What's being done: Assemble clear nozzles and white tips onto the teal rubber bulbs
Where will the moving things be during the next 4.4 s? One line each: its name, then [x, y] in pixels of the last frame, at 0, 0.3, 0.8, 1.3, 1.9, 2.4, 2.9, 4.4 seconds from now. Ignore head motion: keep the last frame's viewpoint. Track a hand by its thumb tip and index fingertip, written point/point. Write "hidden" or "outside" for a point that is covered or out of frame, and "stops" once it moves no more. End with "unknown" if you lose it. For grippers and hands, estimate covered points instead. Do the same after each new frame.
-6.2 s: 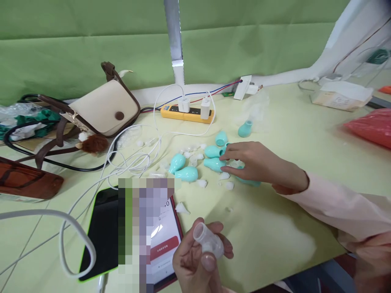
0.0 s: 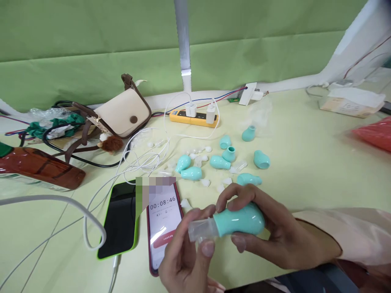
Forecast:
clear plastic nozzle: hidden [211, 254] [210, 245] [216, 249] [213, 245] [213, 233] hidden [211, 243]
teal rubber bulb: hidden hidden hidden hidden hidden [239, 233] [250, 256] hidden
right hand: [237, 241]/[238, 217] [239, 246]/[240, 227] [242, 260]/[237, 242] [230, 230]/[236, 237] [238, 284]/[234, 253] [217, 217]/[220, 221] [228, 249]/[223, 229] [229, 284]/[217, 230]

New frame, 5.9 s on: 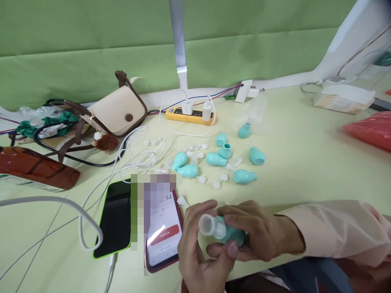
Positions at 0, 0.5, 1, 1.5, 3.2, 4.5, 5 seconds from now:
clear plastic nozzle: [211, 226] [186, 209] [195, 208] [193, 203] hidden [201, 223] [212, 223]
teal rubber bulb: [232, 233] [203, 239] [211, 233] [203, 229] hidden [198, 242] [201, 241]
white conical tip: [223, 177] [223, 177] [223, 177] [223, 177] hidden [221, 176] [226, 215]
left hand: [236, 238]/[221, 215] [196, 213]/[188, 199] [208, 222]/[197, 209] [196, 219]/[196, 203] unknown
right hand: [224, 253]/[218, 229] [231, 166]/[224, 167] [243, 156]/[234, 163] [239, 157]/[227, 162] [222, 192]/[218, 185] [223, 182]/[223, 180] [237, 218]/[226, 212]

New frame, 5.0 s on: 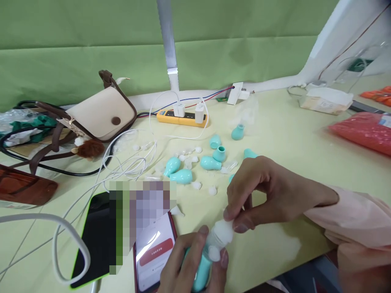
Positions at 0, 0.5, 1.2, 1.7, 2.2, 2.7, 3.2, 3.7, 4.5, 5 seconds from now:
clear plastic nozzle: [209, 239] [221, 238] [219, 239] [219, 240] [216, 245] [219, 239] [217, 244] [212, 240] [210, 243] [208, 235]
teal rubber bulb: [198, 261] [202, 258] [200, 263] [199, 261] [196, 269] [200, 262] [200, 268] [195, 266] [174, 271] [175, 260]
right hand: [237, 234]/[224, 227] [239, 231]/[231, 236] [240, 241]/[224, 231] [235, 240]/[235, 245] [236, 248]/[228, 245] [234, 234]/[230, 235] [234, 245]/[228, 244] [227, 244]/[221, 240] [231, 253]/[229, 251] [225, 245]/[214, 234]

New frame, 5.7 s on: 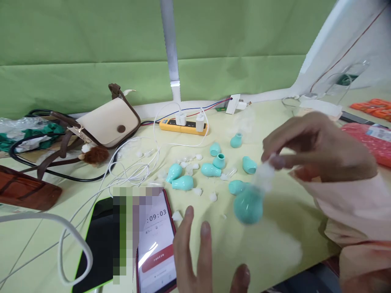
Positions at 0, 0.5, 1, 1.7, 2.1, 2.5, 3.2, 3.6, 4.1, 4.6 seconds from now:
clear plastic nozzle: [261, 182] [259, 136] stops
teal rubber bulb: [249, 205] [252, 146] stops
white conical tip: [266, 171] [262, 131] stops
clear plastic nozzle: [230, 173] [230, 173] [230, 173] [230, 173] [231, 172] [232, 191] [202, 220] [201, 218] [201, 223] [210, 223]
left hand: [225, 252]/[209, 224] [202, 252]/[212, 235] [200, 252]/[212, 237] [209, 250]/[225, 251] [208, 247]/[223, 250] [211, 240]/[204, 219] [203, 233]/[206, 218] [197, 232]/[209, 220] [206, 227]/[206, 213] [204, 228]/[209, 220]
right hand: [268, 166]/[267, 165] [264, 125]/[265, 130] [268, 128]/[269, 128] [241, 171]/[231, 171] [240, 171]/[235, 172] [237, 192]/[238, 193] [215, 179]/[208, 178] [216, 183]/[214, 182] [210, 184]/[214, 184] [211, 188]/[209, 189]

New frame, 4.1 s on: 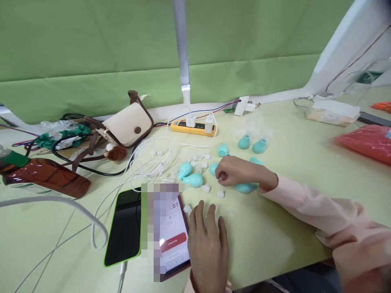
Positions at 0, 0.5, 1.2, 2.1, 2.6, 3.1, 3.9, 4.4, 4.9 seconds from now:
clear plastic nozzle: [211, 211] [218, 212] [216, 210] [214, 208] [212, 211] [211, 214] [214, 214] [214, 215] [217, 218]
left hand: [214, 219]/[214, 207] [212, 220]/[216, 214] [210, 219]/[210, 209] [209, 215]/[205, 211] [215, 225]/[207, 222] [213, 227]/[206, 224] [209, 220]/[212, 218] [210, 218]/[209, 218] [211, 222]/[205, 217]
right hand: [217, 181]/[221, 182] [219, 184]/[217, 185] [221, 180]/[214, 181] [223, 221]/[224, 223] [221, 234]/[217, 226] [221, 233]/[215, 208] [222, 221]/[213, 212] [222, 225]/[211, 212] [226, 233]/[211, 216]

